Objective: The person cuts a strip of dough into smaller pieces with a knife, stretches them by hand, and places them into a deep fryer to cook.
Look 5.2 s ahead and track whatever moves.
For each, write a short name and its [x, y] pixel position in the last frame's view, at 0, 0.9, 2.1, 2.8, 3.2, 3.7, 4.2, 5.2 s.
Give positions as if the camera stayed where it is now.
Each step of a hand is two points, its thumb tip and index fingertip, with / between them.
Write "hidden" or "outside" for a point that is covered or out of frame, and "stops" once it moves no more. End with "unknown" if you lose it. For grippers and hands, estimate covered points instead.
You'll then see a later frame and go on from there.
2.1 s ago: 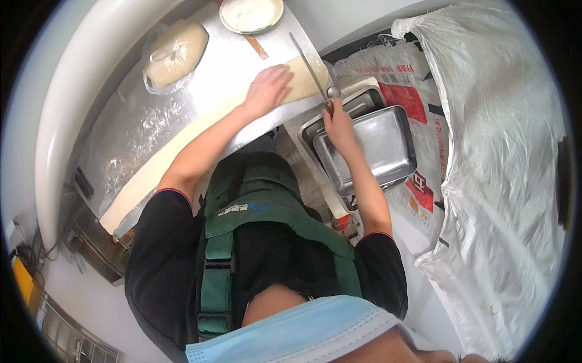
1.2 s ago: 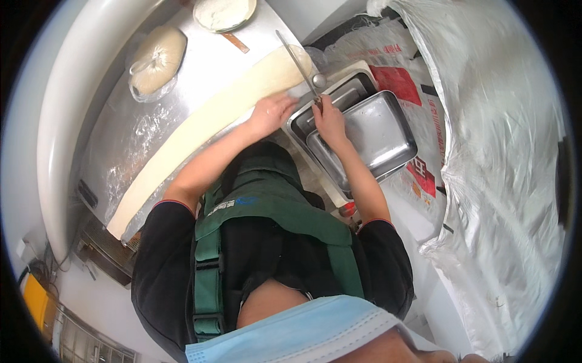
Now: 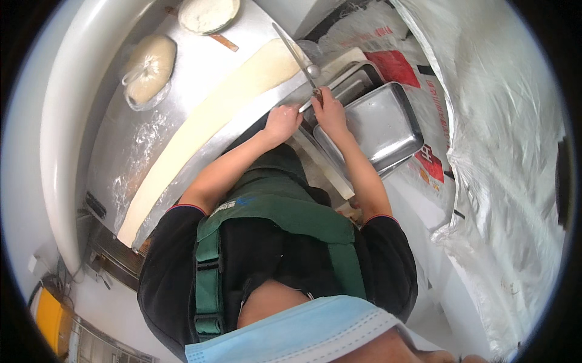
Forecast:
long kitchen knife: [299, 63] [293, 70] [294, 76] [294, 75] [297, 79] [296, 79] [289, 69] [301, 88]
left hand: [301, 114]/[298, 110] [263, 37]/[251, 38] [273, 43]/[249, 40] [269, 39]/[250, 41] [267, 50]/[262, 46] [281, 83]/[279, 74] [294, 83]/[287, 73] [286, 92]/[295, 71]
right hand: [315, 99]/[319, 91] [311, 100]/[317, 94] [310, 103]/[320, 100] [311, 104]/[321, 101] [313, 106]/[323, 103] [312, 107]/[322, 104] [307, 98]/[317, 94] [317, 116]/[326, 113]

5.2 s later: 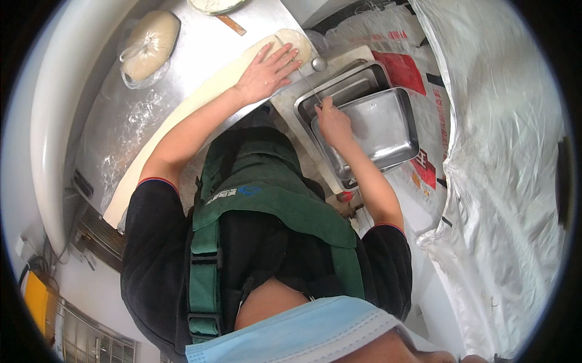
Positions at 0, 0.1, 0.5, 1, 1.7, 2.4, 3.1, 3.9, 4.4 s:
left hand: [289, 81]/[301, 62] [287, 82]/[298, 62] [293, 81]/[302, 58] [295, 75]/[296, 48] [289, 81]/[294, 54] unknown

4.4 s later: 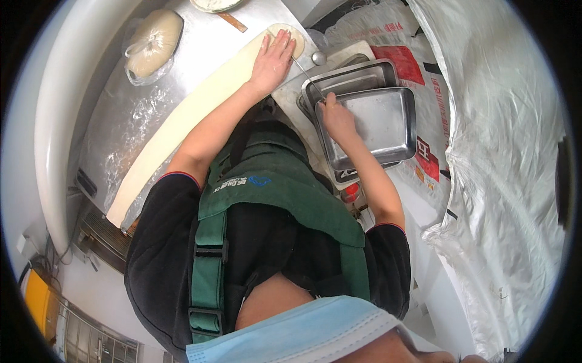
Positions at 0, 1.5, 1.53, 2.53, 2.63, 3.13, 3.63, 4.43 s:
long kitchen knife: [307, 76] [318, 93] [317, 92] [301, 62] [301, 62] [298, 64] [295, 62] [301, 67]
left hand: [291, 62]/[294, 42] [289, 60]/[291, 37] [289, 61]/[291, 38] [277, 59]/[268, 40] [277, 59]/[268, 40] [277, 59]/[268, 38] [278, 59]/[267, 39] [277, 32]/[274, 26]
right hand: [321, 105]/[330, 103] [335, 127]/[343, 123] [335, 127]/[344, 124] [319, 95]/[329, 93] [319, 96]/[329, 93] [315, 100]/[325, 98] [311, 92]/[322, 91] [322, 103]/[332, 102]

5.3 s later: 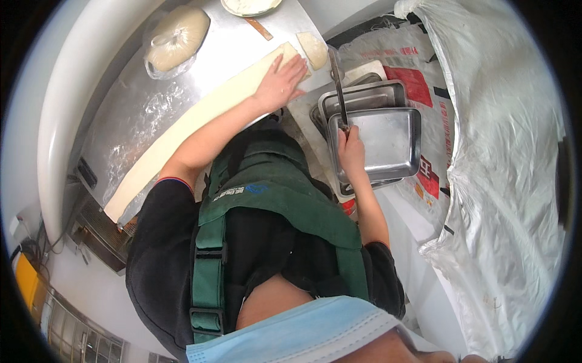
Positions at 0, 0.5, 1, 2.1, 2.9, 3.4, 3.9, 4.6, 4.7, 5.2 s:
long kitchen knife: [339, 93] [301, 79] [301, 75] [298, 77] [295, 76] [298, 77] [310, 95] [303, 93] [303, 93] [305, 97]
left hand: [302, 88]/[306, 65] [274, 67]/[274, 57] [282, 46]/[267, 46] [281, 43]/[266, 46] [276, 44]/[261, 42] [280, 45]/[262, 43] [288, 61]/[265, 44] [290, 66]/[269, 41] [290, 65]/[270, 42] [290, 60]/[272, 40]
right hand: [341, 132]/[348, 132] [315, 117]/[325, 117] [317, 108]/[326, 107] [313, 108]/[321, 105] [307, 106]/[316, 104] [314, 108]/[324, 106] [329, 132]/[338, 130] [323, 130]/[332, 126] [324, 129]/[333, 125] [325, 136]/[333, 132]

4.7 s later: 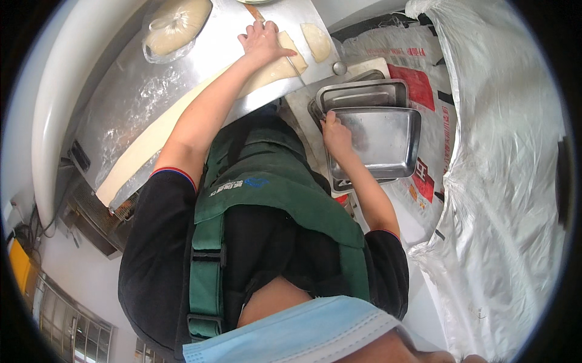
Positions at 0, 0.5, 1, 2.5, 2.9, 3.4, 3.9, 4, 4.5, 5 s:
long kitchen knife: [304, 84] [305, 89] [322, 108] [308, 92] [304, 90] [286, 74] [287, 76] [286, 75] [279, 75] [276, 80]
left hand: [293, 55]/[274, 30] [293, 50]/[276, 29] [296, 40]/[287, 30] [286, 33]/[288, 23] [290, 24]/[292, 14] [272, 45]/[253, 38] [273, 48]/[255, 41] [272, 46]/[255, 40] [263, 43]/[240, 47] [262, 51]/[240, 52]
right hand: [322, 122]/[331, 119] [323, 129]/[331, 126] [335, 149]/[344, 147] [328, 140]/[337, 138] [317, 134]/[326, 133] [301, 109]/[309, 108] [303, 112]/[309, 107] [304, 110]/[309, 106] [293, 109]/[301, 104] [293, 115]/[301, 111]

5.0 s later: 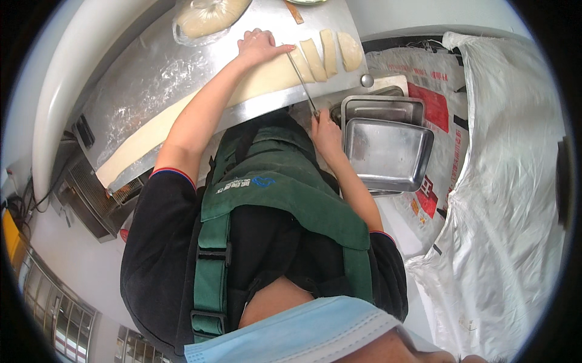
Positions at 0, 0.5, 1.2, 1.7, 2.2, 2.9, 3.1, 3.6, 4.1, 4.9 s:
long kitchen knife: [302, 83] [298, 75] [291, 91] [276, 90] [277, 93] [266, 89] [263, 95] [262, 93] [247, 102] [241, 97]
left hand: [293, 52]/[270, 49] [288, 44]/[267, 44] [279, 54]/[255, 51] [267, 55]/[244, 55] [267, 61]/[244, 56] [253, 57]/[232, 58] [253, 62]/[232, 61] [251, 57]/[233, 58] [235, 69]/[217, 70] [224, 64]/[208, 70]
right hand: [314, 119]/[322, 116] [309, 109]/[317, 107] [304, 125]/[310, 124] [290, 126]/[297, 123] [287, 129]/[294, 127] [278, 126]/[285, 124] [272, 133]/[280, 131] [274, 123]/[279, 122] [255, 137]/[261, 134] [247, 133]/[252, 128]

